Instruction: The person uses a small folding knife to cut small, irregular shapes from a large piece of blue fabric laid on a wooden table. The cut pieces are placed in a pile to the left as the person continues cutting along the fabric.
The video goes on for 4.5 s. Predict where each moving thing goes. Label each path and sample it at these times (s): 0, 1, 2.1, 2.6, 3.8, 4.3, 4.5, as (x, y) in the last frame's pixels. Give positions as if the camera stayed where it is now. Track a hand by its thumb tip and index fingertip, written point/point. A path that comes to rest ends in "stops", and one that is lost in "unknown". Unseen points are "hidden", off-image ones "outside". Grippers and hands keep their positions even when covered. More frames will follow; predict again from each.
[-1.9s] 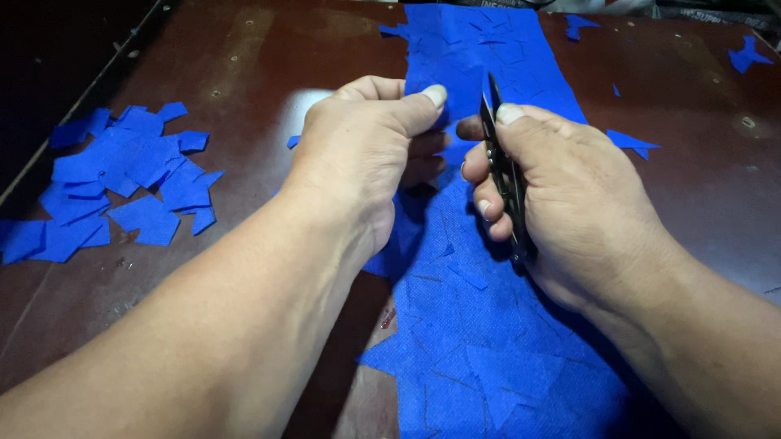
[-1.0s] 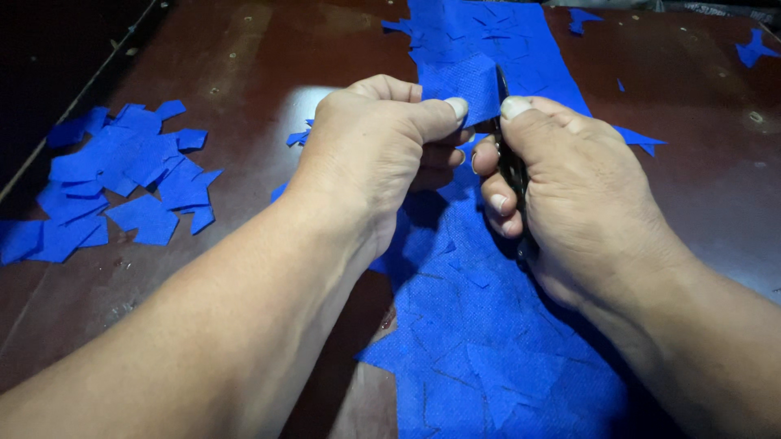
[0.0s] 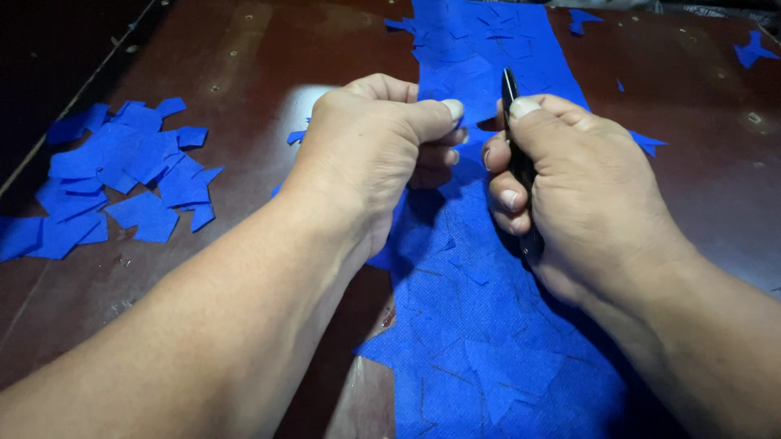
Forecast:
black thread snips: (520, 168) (498, 181) (504, 162) (494, 160) (490, 155) (491, 156) (497, 159)
long blue fabric strip: (482, 250) (480, 250) (481, 239) (484, 217) (480, 225) stops
small blue fabric piece: (461, 91) (415, 83) (416, 83) (412, 63) (427, 75) (425, 71) (418, 72)
left hand: (462, 107)/(436, 110) (419, 87)/(405, 82) (425, 99)/(414, 97) (421, 72)/(410, 78) (441, 85)/(421, 98) (437, 82)/(413, 99) (425, 88)/(416, 85)
right hand: (516, 107)/(508, 120) (479, 125)/(445, 151) (490, 101)/(455, 126) (476, 107)/(443, 137) (470, 109)/(446, 137) (471, 108)/(452, 137) (478, 108)/(449, 134)

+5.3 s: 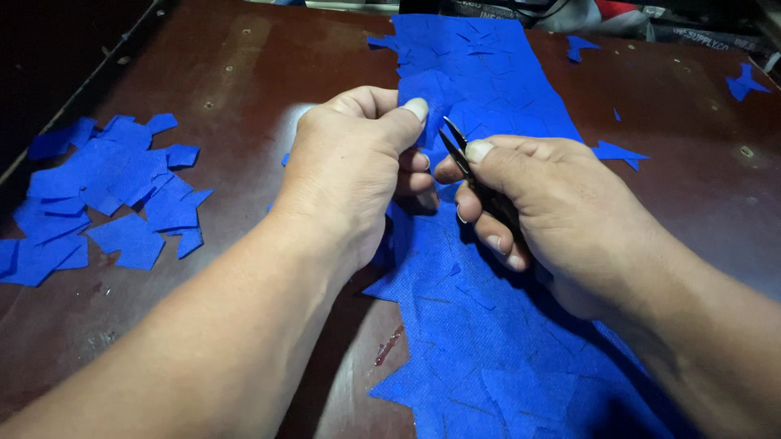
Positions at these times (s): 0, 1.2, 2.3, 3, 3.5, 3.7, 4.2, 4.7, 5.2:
left hand: (425, 102)/(420, 118) (432, 117)/(403, 122) (444, 121)/(421, 125) (433, 108)/(416, 123) (435, 109)/(410, 115) (430, 108)/(419, 116) (416, 100)/(407, 111) (426, 105)/(412, 113) (433, 109)/(420, 118)
right hand: (469, 143)/(443, 177) (465, 144)/(464, 194) (470, 140)/(468, 184) (469, 143)/(444, 175) stops

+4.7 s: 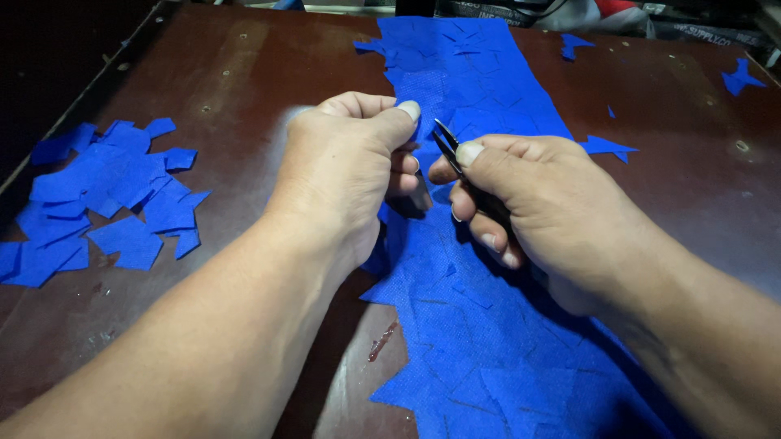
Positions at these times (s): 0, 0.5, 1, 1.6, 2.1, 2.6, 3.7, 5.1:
black thread snips: (482, 198) (483, 195) (483, 196) (485, 196) (497, 189) (493, 197) (498, 195) (501, 197)
small blue fabric piece: (420, 100) (428, 106) (426, 110) (413, 98) (428, 99) (439, 107) (460, 113) (459, 113)
left hand: (418, 105)/(404, 113) (424, 108)/(412, 118) (424, 110)/(408, 119) (422, 116)/(404, 111) (422, 113)/(400, 110) (436, 119)/(412, 117) (456, 123)/(421, 140) (453, 125)/(426, 139)
right hand: (457, 147)/(438, 176) (460, 141)/(439, 175) (458, 146)/(439, 175) (461, 145)/(464, 195) (479, 134)/(453, 163) (473, 137)/(466, 197) (477, 135)/(473, 179) (476, 135)/(477, 191)

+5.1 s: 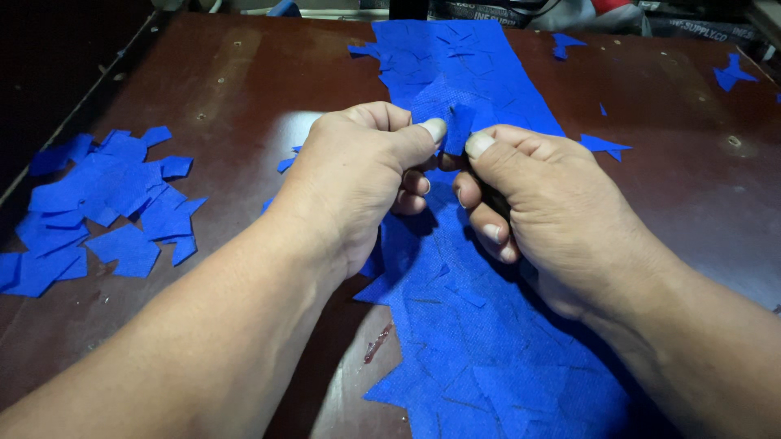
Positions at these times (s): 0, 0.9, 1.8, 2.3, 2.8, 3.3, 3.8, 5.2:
small blue fabric piece: (449, 115) (439, 116) (447, 121) (429, 115) (426, 122) (424, 112) (423, 130) (429, 149)
left hand: (444, 126)/(417, 140) (435, 126)/(409, 142) (445, 129)/(416, 146) (426, 127)/(396, 138) (417, 112)/(406, 124) (421, 118)/(399, 119) (421, 115)/(414, 124) (437, 129)/(419, 143)
right hand: (466, 135)/(468, 190) (461, 137)/(466, 192) (464, 140)/(469, 188) (466, 140)/(463, 173) (482, 138)/(449, 157) (484, 134)/(449, 157) (463, 139)/(457, 208) (457, 143)/(463, 198)

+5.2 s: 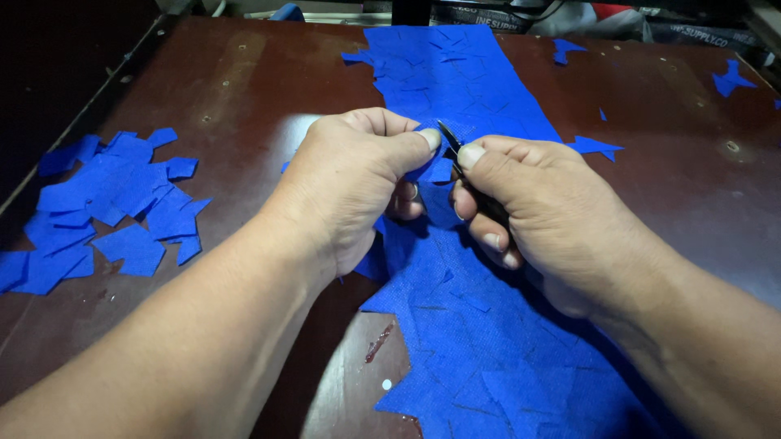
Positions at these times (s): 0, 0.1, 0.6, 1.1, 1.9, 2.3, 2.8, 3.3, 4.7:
black thread snips: (483, 201) (483, 201) (483, 201) (506, 194) (509, 196) (504, 198) (503, 200) (507, 201) (498, 199)
small blue fabric piece: (431, 152) (430, 153) (434, 156) (421, 121) (458, 130) (463, 127) (460, 121) (447, 119) (445, 133)
left hand: (439, 133)/(421, 147) (440, 133)/(424, 144) (443, 142)/(428, 151) (415, 118)/(402, 117) (445, 132)/(429, 124) (449, 118)/(426, 118) (446, 124)/(425, 124) (435, 126)/(417, 119) (446, 131)/(448, 132)
right hand: (458, 147)/(463, 201) (458, 149)/(463, 201) (457, 146)/(462, 201) (496, 135)/(460, 159) (500, 132)/(476, 178) (492, 132)/(473, 192) (485, 140)/(474, 186) (488, 147)/(446, 163) (480, 145)/(458, 166)

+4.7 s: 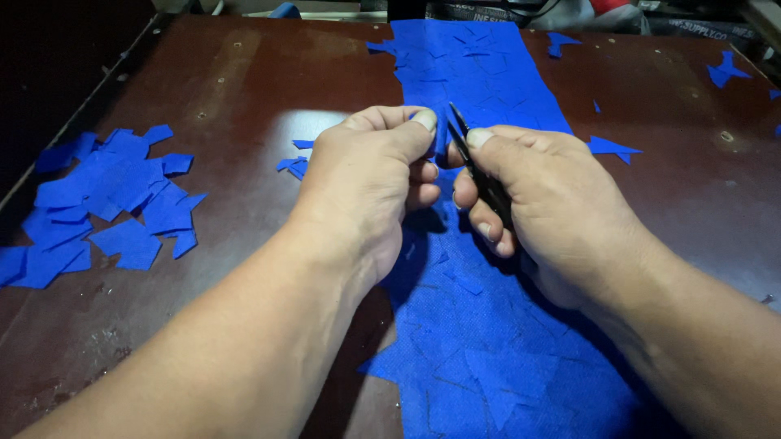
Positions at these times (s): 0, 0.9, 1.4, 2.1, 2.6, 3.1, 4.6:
black thread snips: (489, 189) (487, 188) (483, 194) (488, 190) (499, 181) (490, 181) (472, 184)
small blue fabric piece: (437, 124) (434, 123) (438, 130) (465, 136) (418, 105) (387, 107) hidden
left hand: (437, 123)/(440, 123) (420, 110)/(412, 115) (429, 115)/(428, 124) (449, 118)/(446, 135) (405, 103)/(387, 90) (366, 102)/(365, 104) (193, 169)/(212, 138)
right hand: (471, 136)/(450, 157) (466, 129)/(440, 158) (459, 135)/(459, 186) (462, 127)/(456, 169) (495, 120)/(456, 141) (459, 132)/(455, 151) (445, 167)/(444, 164)

